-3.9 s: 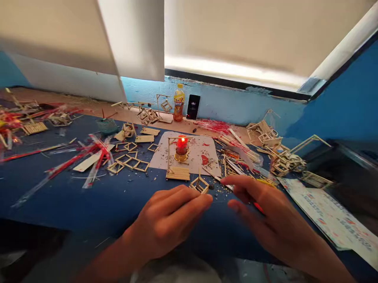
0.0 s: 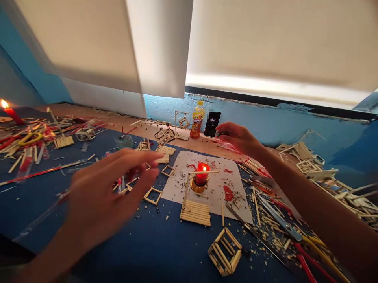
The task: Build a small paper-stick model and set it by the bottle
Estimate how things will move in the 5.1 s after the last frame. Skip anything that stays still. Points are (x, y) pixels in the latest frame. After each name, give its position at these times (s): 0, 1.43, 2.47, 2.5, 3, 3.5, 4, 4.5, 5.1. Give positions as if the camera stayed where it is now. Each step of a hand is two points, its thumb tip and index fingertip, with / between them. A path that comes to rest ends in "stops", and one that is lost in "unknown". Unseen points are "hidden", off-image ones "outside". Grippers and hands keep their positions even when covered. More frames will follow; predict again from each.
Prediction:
small black block: hidden hidden (142, 185) (142, 185) outside outside (253, 251) (249, 250) (252, 252)
left hand: (154, 157)/(166, 150) (194, 126)/(205, 122) unknown
right hand: (218, 137)/(216, 132) (238, 134)/(245, 120) (210, 135)/(210, 135) (209, 136)/(209, 137) outside outside (262, 263)/(256, 245) (267, 265)/(266, 249) (255, 258)/(258, 238)

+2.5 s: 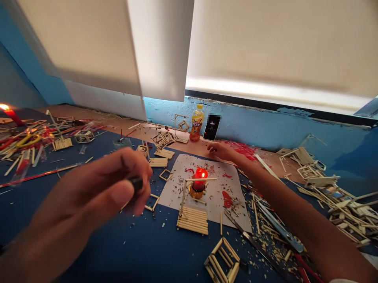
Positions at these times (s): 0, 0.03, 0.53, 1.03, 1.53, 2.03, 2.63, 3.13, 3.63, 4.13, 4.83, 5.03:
small black block: (134, 197) (134, 197) outside outside (252, 265) (248, 264) (250, 265) (252, 265) outside outside (191, 263) (187, 254)

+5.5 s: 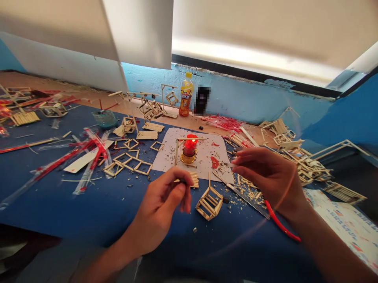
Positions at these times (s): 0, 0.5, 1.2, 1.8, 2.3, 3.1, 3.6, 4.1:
short translucent glue stick: (232, 164) (233, 185) (265, 171) (265, 177) (253, 168) (253, 172) stops
left hand: (187, 183)/(192, 189) (243, 199)/(226, 187) (252, 175)/(246, 172) (265, 176)/(256, 178) (230, 177)/(239, 166) (235, 203)/(242, 201) (232, 205)/(240, 205) (230, 204)/(235, 202)
right hand: (234, 169)/(237, 157) (239, 188)/(252, 182) (270, 181)/(282, 177) (270, 188)/(285, 185) (256, 171)/(258, 168) (256, 176)/(258, 172) stops

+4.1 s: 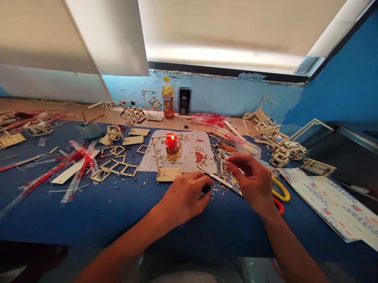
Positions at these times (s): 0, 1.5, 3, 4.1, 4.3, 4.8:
small black block: (206, 189) hidden (222, 205) (204, 190) (210, 191) hidden
short translucent glue stick: (224, 161) (225, 162) (219, 188) (249, 193) (249, 197) (252, 198)
left hand: (208, 192)/(213, 190) (216, 192)/(215, 190) (210, 201)/(215, 190) (205, 193)/(209, 192) (210, 192)/(214, 190) (206, 190)/(212, 188)
right hand: (226, 164)/(228, 159) (227, 164)/(228, 160) (224, 186)/(218, 181) (249, 192)/(244, 188) (249, 194)/(246, 193) (252, 196)/(248, 194)

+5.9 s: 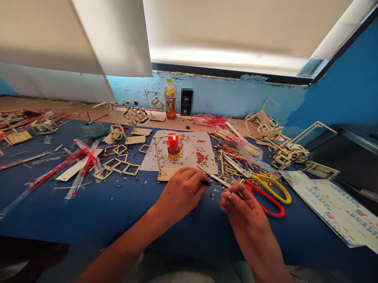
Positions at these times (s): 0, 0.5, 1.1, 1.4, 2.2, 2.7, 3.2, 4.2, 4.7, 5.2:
small black block: (205, 183) (202, 186) (198, 187) (197, 186) (168, 204) (141, 178) (146, 180) (148, 181) stops
short translucent glue stick: (229, 194) (212, 179) (211, 181) (220, 189) (215, 166) (185, 128) (176, 135) stops
left hand: (205, 185)/(208, 184) (197, 192)/(203, 182) (196, 190)/(202, 183) (197, 190)/(204, 179) (168, 206)/(168, 195) (141, 179)/(140, 177) (146, 181)/(145, 180) (149, 182)/(147, 181) stops
right hand: (232, 192)/(231, 190) (215, 176)/(215, 175) (213, 177)/(209, 175) (221, 181)/(211, 173) (212, 159)/(213, 150) (187, 131)/(188, 123) (179, 135)/(176, 129) (178, 135)/(178, 130) stops

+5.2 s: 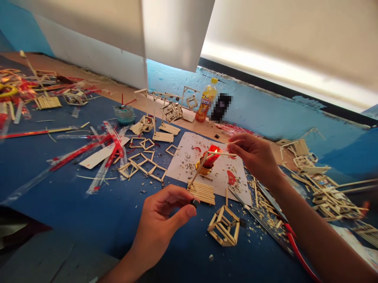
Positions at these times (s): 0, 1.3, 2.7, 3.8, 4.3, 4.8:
small black block: (195, 203) (278, 238) (261, 232) (259, 238) (260, 241) (218, 127)
short translucent glue stick: (225, 148) (293, 242) (276, 237) (277, 246) (275, 243) (276, 130)
left hand: (197, 203)/(192, 201) (280, 237)/(268, 228) (260, 230)/(254, 221) (257, 235)/(256, 229) (260, 241)/(256, 233) (219, 136)/(214, 129)
right hand: (227, 146)/(229, 143) (309, 239)/(319, 232) (284, 241)/(307, 246) (290, 268)/(303, 279) (285, 264)/(303, 269) (278, 140)/(275, 133)

